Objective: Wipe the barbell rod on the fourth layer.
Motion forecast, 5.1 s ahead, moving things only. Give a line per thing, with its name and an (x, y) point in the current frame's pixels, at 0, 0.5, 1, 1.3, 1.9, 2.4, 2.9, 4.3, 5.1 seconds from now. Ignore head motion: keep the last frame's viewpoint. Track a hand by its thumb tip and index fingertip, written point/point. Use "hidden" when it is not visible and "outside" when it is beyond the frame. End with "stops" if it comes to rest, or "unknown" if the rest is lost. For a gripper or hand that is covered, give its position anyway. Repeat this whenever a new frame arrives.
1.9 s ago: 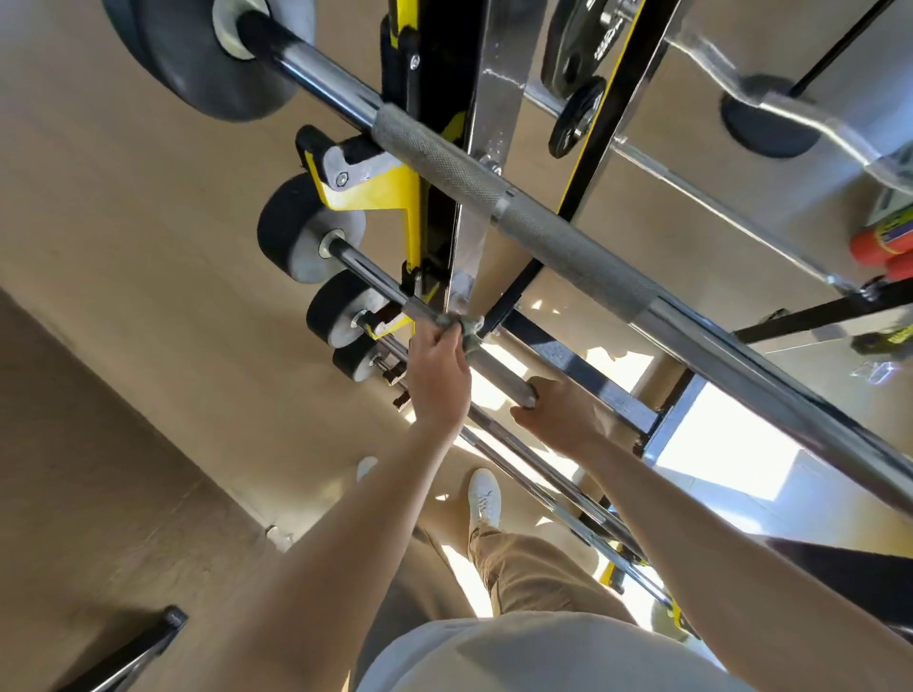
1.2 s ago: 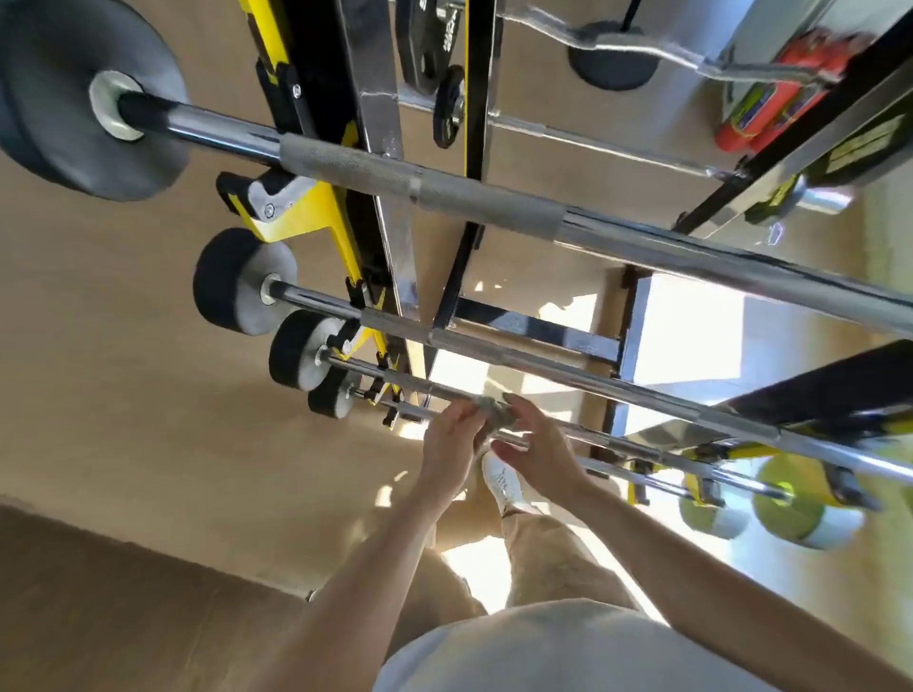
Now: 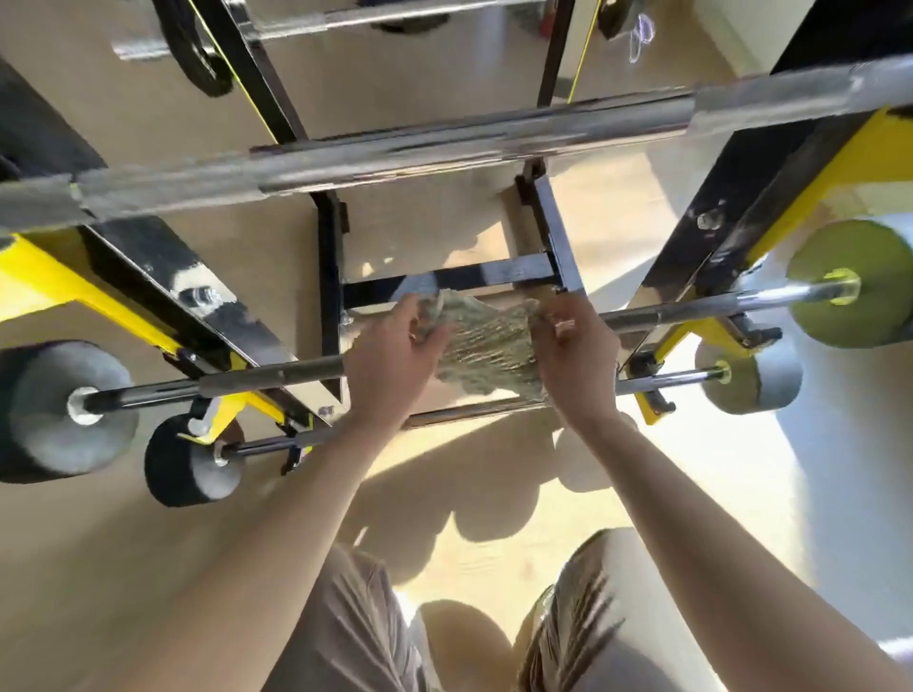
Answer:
green-grey checked cloth: (485, 345) (450, 350) (483, 353) (506, 349) (553, 341) (587, 333) (686, 315) (689, 316) (619, 333)
left hand: (453, 321)/(435, 311) (454, 355)/(439, 337) (475, 348)/(459, 332) (456, 344)/(459, 339) (541, 345)/(524, 329) (553, 325)/(536, 333) (653, 308)/(636, 309) (648, 318)/(637, 310) (597, 333)/(580, 321)
right hand: (540, 317)/(542, 316) (461, 360)/(457, 331) (506, 334)/(501, 334) (499, 349)/(489, 338) (530, 389)/(541, 368) (580, 355)/(584, 339) (683, 331)/(684, 314) (693, 327)/(681, 318) (623, 342)/(621, 339)

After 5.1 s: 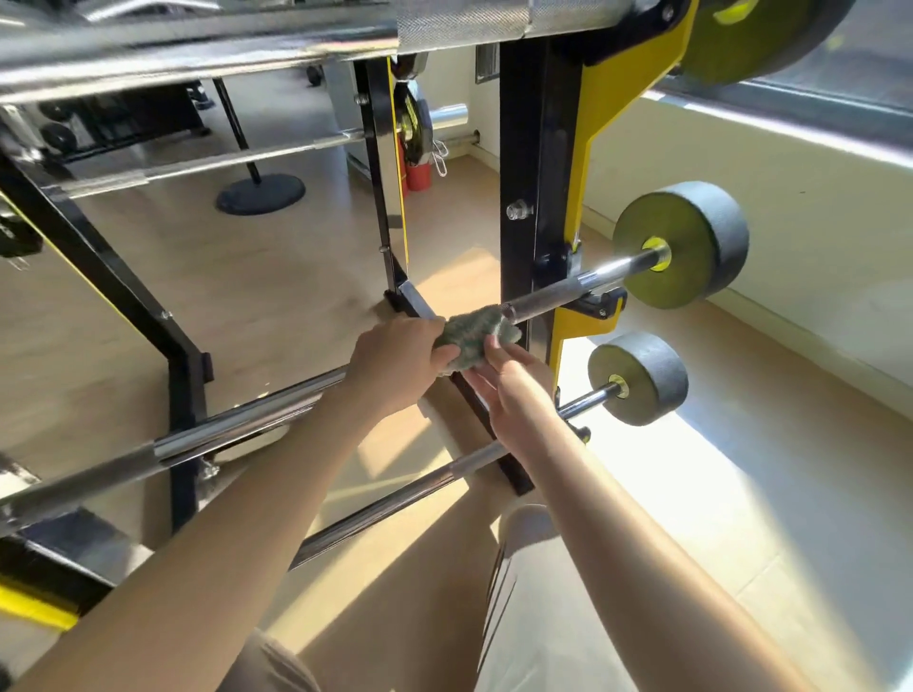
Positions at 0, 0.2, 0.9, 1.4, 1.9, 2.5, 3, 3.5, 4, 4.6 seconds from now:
green-grey checked cloth: (476, 334) (480, 339) (443, 344) (485, 345) (458, 340) (489, 334) (510, 318) (530, 303) (537, 289) (562, 289)
left hand: (453, 339)/(435, 338) (462, 309)/(469, 302) (432, 311)/(437, 308) (467, 304)/(484, 305) (429, 309)/(435, 307) (462, 291)/(468, 285) (478, 283)/(475, 280) (499, 276)/(493, 280) (508, 255)/(490, 261) (572, 288)/(551, 306)
right hand: (483, 341)/(481, 340) (505, 330)/(506, 327) (458, 374)/(456, 387) (499, 371)/(487, 393) (475, 360)/(470, 382) (514, 361)/(503, 381) (536, 326)/(523, 341) (563, 308)/(545, 330) (571, 307)/(562, 314) (566, 299)/(554, 301)

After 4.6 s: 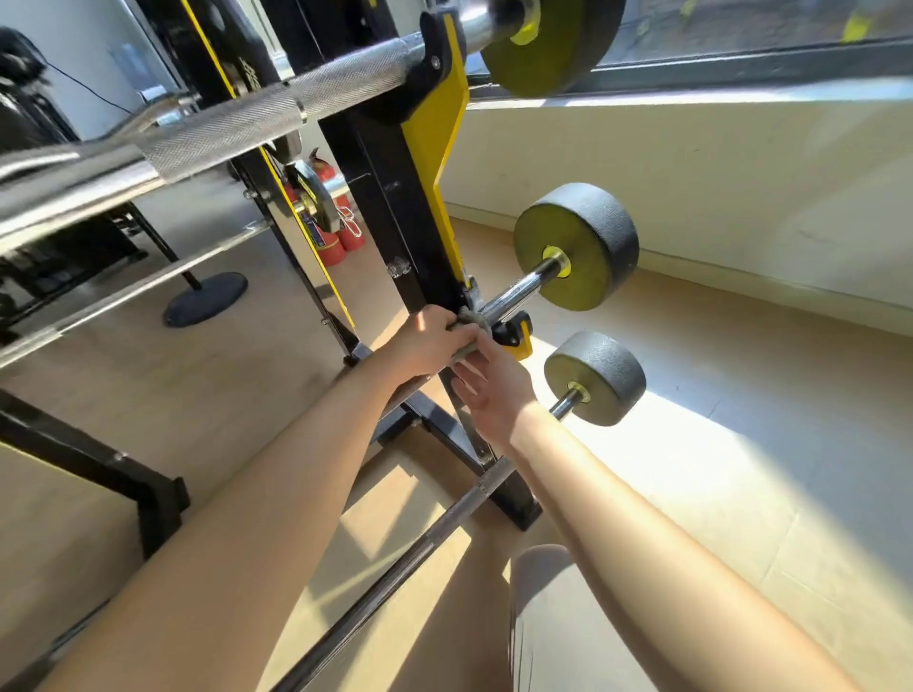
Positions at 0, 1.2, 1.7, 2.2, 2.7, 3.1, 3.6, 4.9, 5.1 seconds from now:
green-grey checked cloth: (468, 328) (454, 392) (464, 394) (447, 377) (465, 351) (461, 324) (461, 347) (369, 414) (366, 439)
left hand: (476, 325)/(463, 349) (419, 348)/(420, 356) (442, 331)/(418, 359) (427, 298)/(415, 305) (450, 284)/(442, 286) (450, 265)/(450, 269) (452, 266)/(448, 262) (336, 366)/(339, 370) (319, 401)/(323, 402)
right hand: (473, 338)/(466, 341) (452, 379)/(446, 365) (475, 411)/(485, 410) (467, 409)/(478, 411) (492, 374)/(497, 376) (469, 323)/(467, 325) (485, 374)/(484, 373) (401, 449)/(403, 451) (391, 441)/(378, 438)

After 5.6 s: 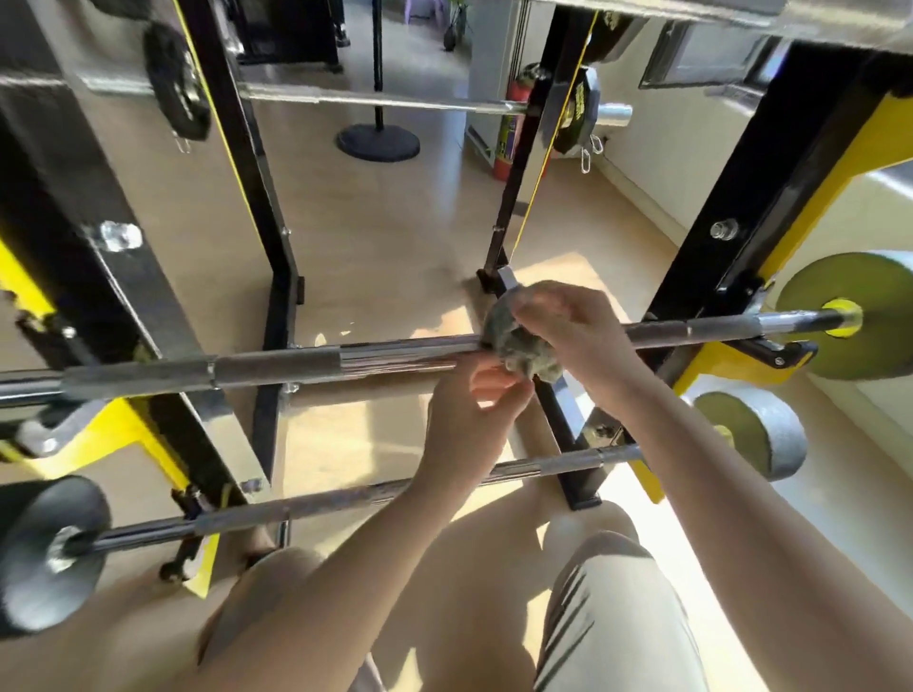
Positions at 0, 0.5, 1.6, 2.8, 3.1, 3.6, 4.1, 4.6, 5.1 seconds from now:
green-grey checked cloth: (519, 340) (310, 344) (252, 392) (350, 394) (169, 431) (158, 394) (116, 378) (245, 377) (160, 393)
left hand: (531, 387)/(522, 362) (403, 382)/(397, 372) (204, 401)/(222, 406) (307, 415)/(326, 417) (118, 457)/(148, 448) (165, 408)/(195, 391) (76, 386)/(134, 369) (252, 391)/(264, 390) (142, 399)/(133, 414)
right hand: (514, 302)/(504, 305) (339, 355)/(296, 312) (220, 386)/(266, 364) (354, 375)/(357, 337) (155, 394)/(169, 357) (200, 372)/(197, 365) (140, 398)/(114, 355) (284, 383)/(258, 345) (205, 387)/(192, 344)

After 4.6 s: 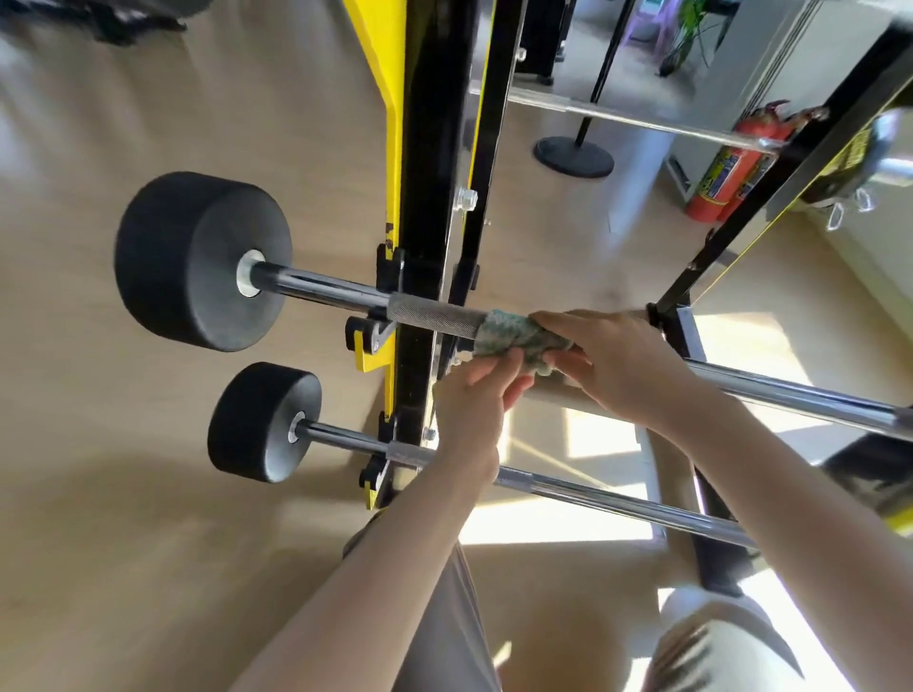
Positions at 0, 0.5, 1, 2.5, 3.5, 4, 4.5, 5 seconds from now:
green-grey checked cloth: (514, 340) (459, 332) (580, 367) (581, 366) (459, 328) (571, 350) hidden hidden
left hand: (519, 353)/(525, 356) (457, 332)/(446, 342) (589, 381)/(572, 331) (613, 388)/(599, 334) (455, 317)/(428, 299) (572, 353)/(562, 326) (635, 338)/(599, 349) (785, 346)/(771, 317)
right hand: (544, 355)/(530, 316) (486, 338)/(479, 300) (680, 405)/(705, 389) (645, 387)/(674, 380) (665, 380)/(685, 379) (661, 383)/(693, 387) (663, 386)/(670, 371) (721, 398)/(730, 363)

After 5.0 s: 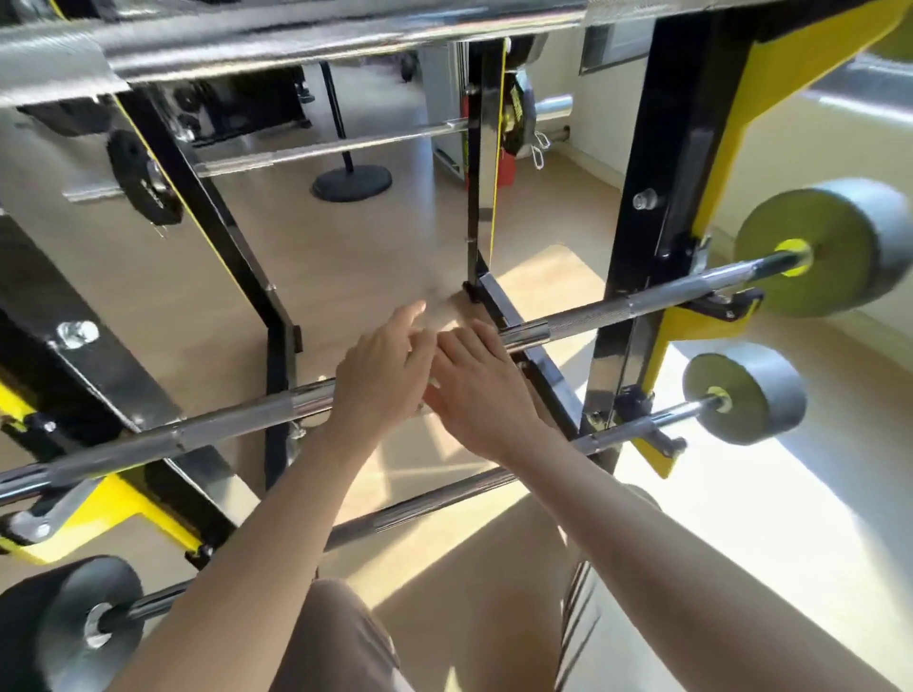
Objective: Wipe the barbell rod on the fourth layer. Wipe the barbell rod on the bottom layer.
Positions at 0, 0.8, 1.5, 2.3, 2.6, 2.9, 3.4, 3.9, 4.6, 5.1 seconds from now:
green-grey checked cloth: hidden hidden (622, 291) (485, 452) (473, 495) (384, 524) (441, 500) (536, 466) (598, 422) (542, 472)
left hand: (428, 321)/(424, 296) (450, 364)/(424, 372) (446, 372)/(420, 374) (438, 501)/(439, 492) (438, 502)/(432, 491) (346, 496)/(350, 490) (364, 494)/(370, 487) (460, 498)/(464, 501) (508, 480)/(485, 486) (509, 486)/(486, 485)
right hand: (419, 383)/(421, 347) (588, 329)/(574, 313) (605, 337)/(587, 300) (486, 457)/(485, 469) (473, 490)/(468, 474) (402, 521)/(400, 515) (447, 502)/(449, 492) (551, 470)/(543, 457) (610, 444)/(604, 431) (558, 469)/(540, 446)

